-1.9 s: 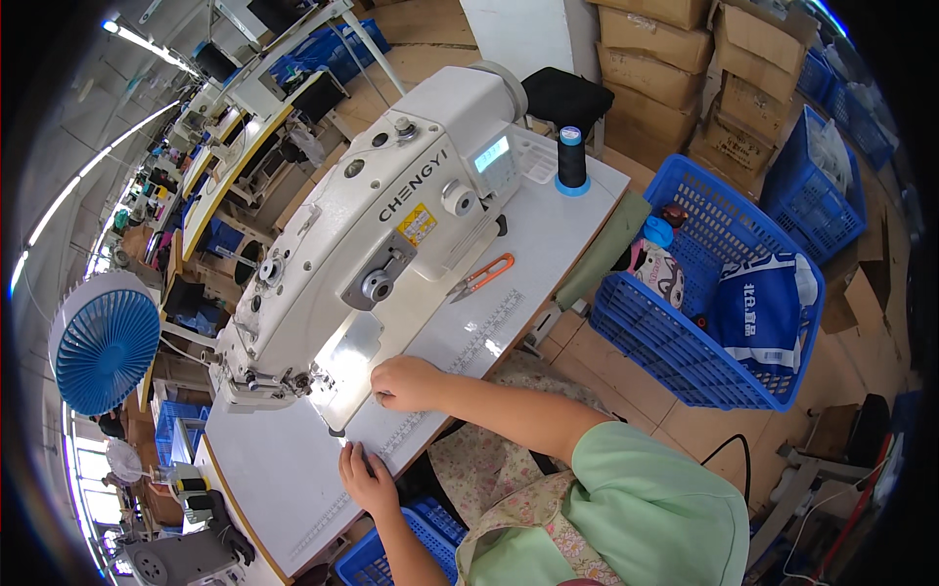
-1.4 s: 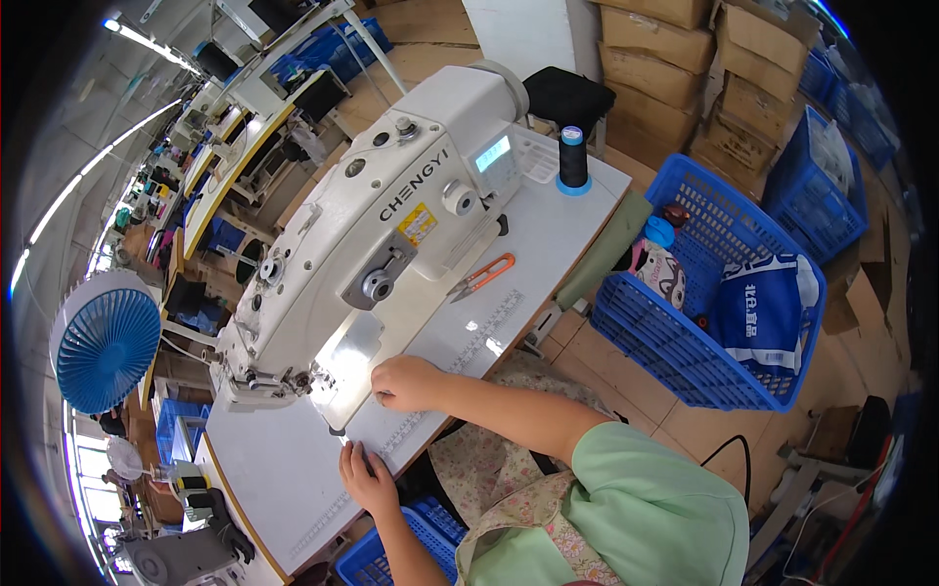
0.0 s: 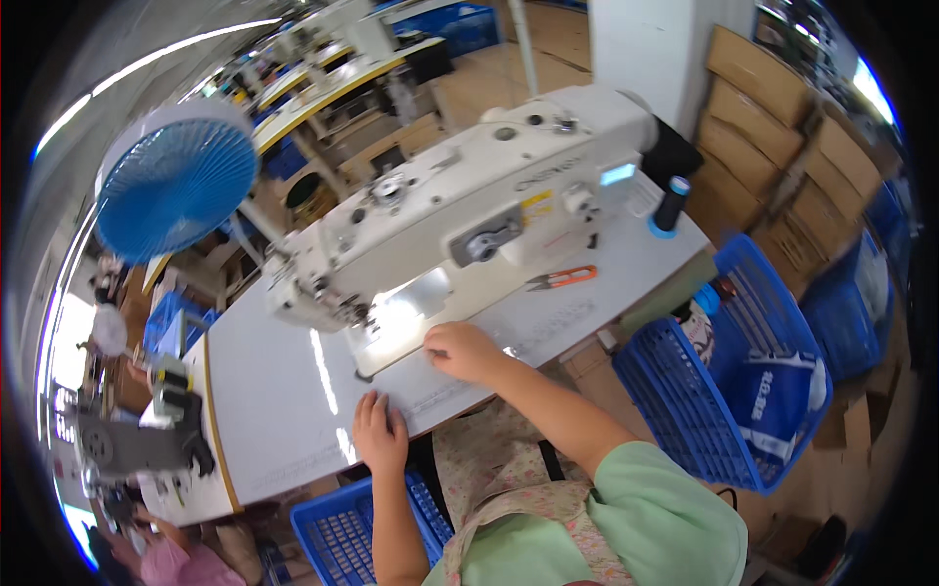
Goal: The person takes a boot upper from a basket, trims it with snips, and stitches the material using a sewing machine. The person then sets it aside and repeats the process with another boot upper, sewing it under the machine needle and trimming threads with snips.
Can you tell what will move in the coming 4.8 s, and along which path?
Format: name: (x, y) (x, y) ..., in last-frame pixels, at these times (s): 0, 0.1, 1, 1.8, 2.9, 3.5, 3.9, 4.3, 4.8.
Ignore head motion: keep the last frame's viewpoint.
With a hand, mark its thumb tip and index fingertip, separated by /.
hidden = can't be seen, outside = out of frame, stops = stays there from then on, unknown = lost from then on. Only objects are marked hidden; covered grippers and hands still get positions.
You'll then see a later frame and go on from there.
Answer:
brown and black boot upper: hidden hidden (295, 555) (392, 522) (399, 532) (464, 463) (478, 446) (487, 450) (463, 454)
left hand: (394, 410)/(384, 397) (397, 411)/(386, 397) (418, 429)/(403, 415) (455, 513)/(416, 506) (369, 520)/(370, 493) (384, 457)/(397, 461) (360, 489)/(391, 458) (393, 499)/(394, 473) (407, 515)/(410, 468)
right hand: (432, 355)/(435, 351) (436, 355)/(440, 351) (447, 333)/(447, 330) (454, 325)/(453, 320) (435, 530)/(371, 489) (498, 513)/(467, 479) (496, 500)/(479, 486) (497, 490)/(483, 479) (489, 483)/(466, 452)

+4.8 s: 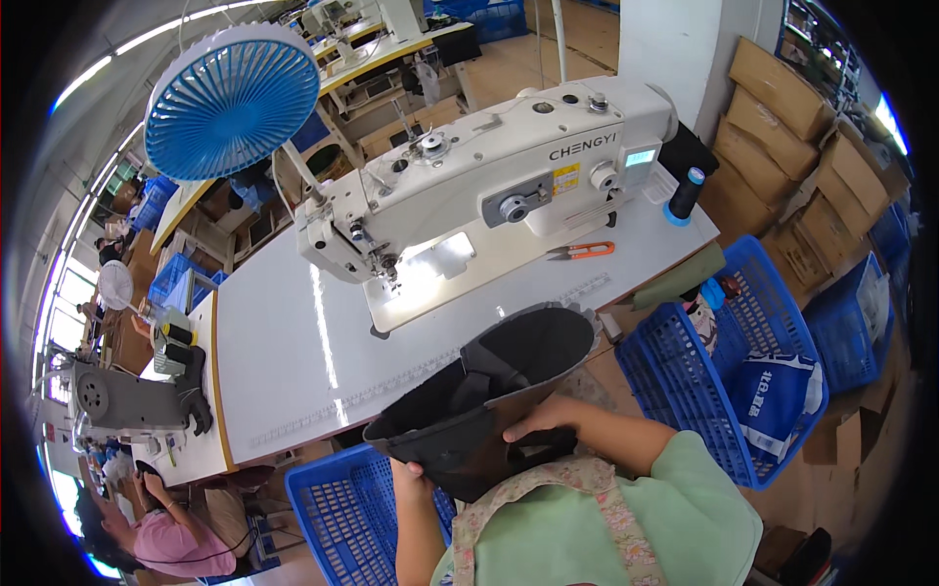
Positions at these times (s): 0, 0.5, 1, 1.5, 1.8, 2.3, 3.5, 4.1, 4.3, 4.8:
brown and black boot upper: (478, 410) (463, 415) (409, 391) (411, 388) (408, 374) (398, 377) (386, 345) (385, 335) stops
left hand: (414, 474)/(418, 428) (403, 471)/(396, 410) (370, 372)/(374, 366) (375, 363)/(378, 366) (371, 346)/(362, 361) (441, 376)/(412, 335) (425, 347)/(408, 319) (424, 335)/(403, 313) stops
right hand: (500, 443)/(477, 414) (491, 450)/(465, 410) (479, 355)/(438, 338) (455, 346)/(426, 335) (446, 325)/(420, 325) (447, 335)/(425, 329) (436, 311)/(415, 306) (438, 301)/(413, 299) (442, 298)/(423, 300) (440, 301)/(416, 299)

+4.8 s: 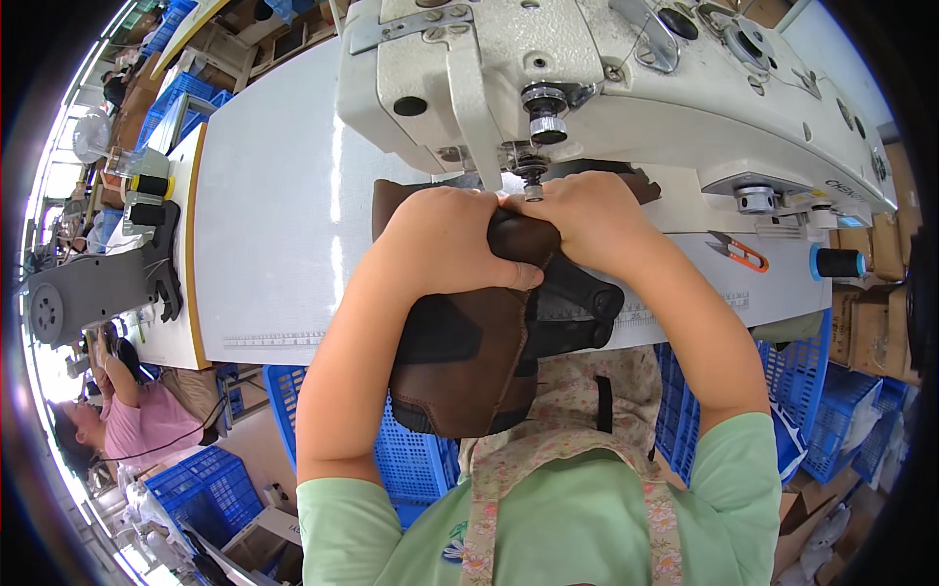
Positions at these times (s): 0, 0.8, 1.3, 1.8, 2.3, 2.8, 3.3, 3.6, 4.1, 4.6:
brown and black boot upper: (478, 308) (479, 307) (480, 307) (479, 305) (485, 311) (484, 306) (487, 293) (486, 289) (487, 289) (489, 281)
left hand: (529, 286)/(490, 226) (526, 282)/(487, 230) (530, 284)/(489, 230) (534, 284)/(494, 226) (499, 299)/(484, 210) (496, 285)/(469, 213) (498, 261)/(468, 204) (502, 256)/(480, 190) stops
right hand: (548, 224)/(510, 207) (548, 225)/(512, 207) (553, 223)/(523, 212) (548, 225)/(514, 207) (557, 227)/(523, 217) (567, 220)/(536, 216) (565, 200)/(531, 190) (561, 198)/(527, 188) (564, 198)/(528, 190) (560, 199)/(542, 190)

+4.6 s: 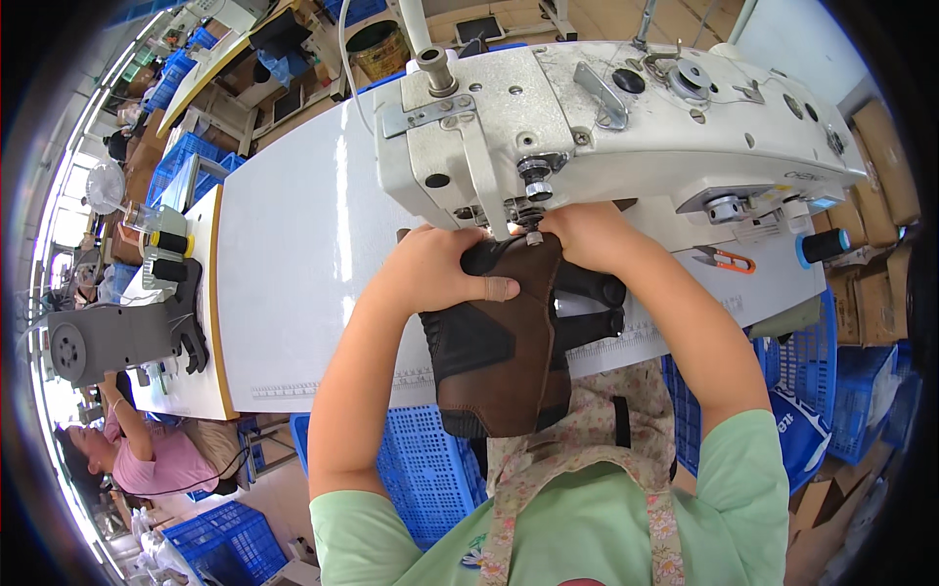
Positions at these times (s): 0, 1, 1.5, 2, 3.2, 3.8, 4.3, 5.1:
brown and black boot upper: (503, 319) (481, 394) (364, 409) (286, 248) hidden (430, 9) (491, 19) hidden
left hand: (514, 295)/(485, 241) (423, 358)/(402, 326) (285, 416)/(279, 389) (226, 279)/(238, 264) (323, 65)/(332, 69) (393, 22)/(396, 25) (436, 23)/(406, 21) (333, 144)/(342, 140)
right hand: (557, 240)/(541, 234) (544, 371)/(518, 344) (606, 332)/(610, 285) (610, 327)/(611, 304) (605, 338)/(604, 310) (606, 341)/(597, 313) (605, 342)/(598, 316) (604, 335)/(604, 308)

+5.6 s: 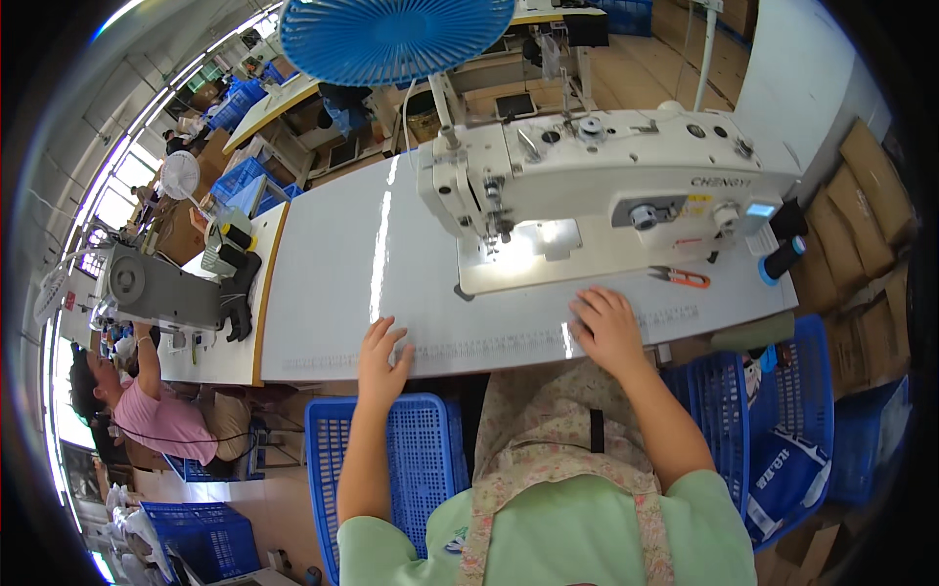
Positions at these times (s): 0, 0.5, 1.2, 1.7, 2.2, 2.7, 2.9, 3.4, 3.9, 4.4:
left hand: (410, 349)/(407, 333) (478, 250)/(474, 246) (482, 245)/(480, 248) (489, 254)/(484, 256) (458, 247)/(467, 248) (487, 275)/(485, 270) (489, 273)/(486, 269) (472, 229)/(465, 218) (470, 297)/(467, 288) (488, 317)/(486, 309)
right hand: (577, 326)/(578, 306) (577, 320)/(578, 300) (576, 324)/(577, 306) (433, 275)/(469, 217) (438, 252)/(457, 214) (504, 277)/(494, 262) (501, 276)/(495, 261) (495, 278)/(497, 259) (499, 277)/(503, 273) (503, 277)/(502, 273)

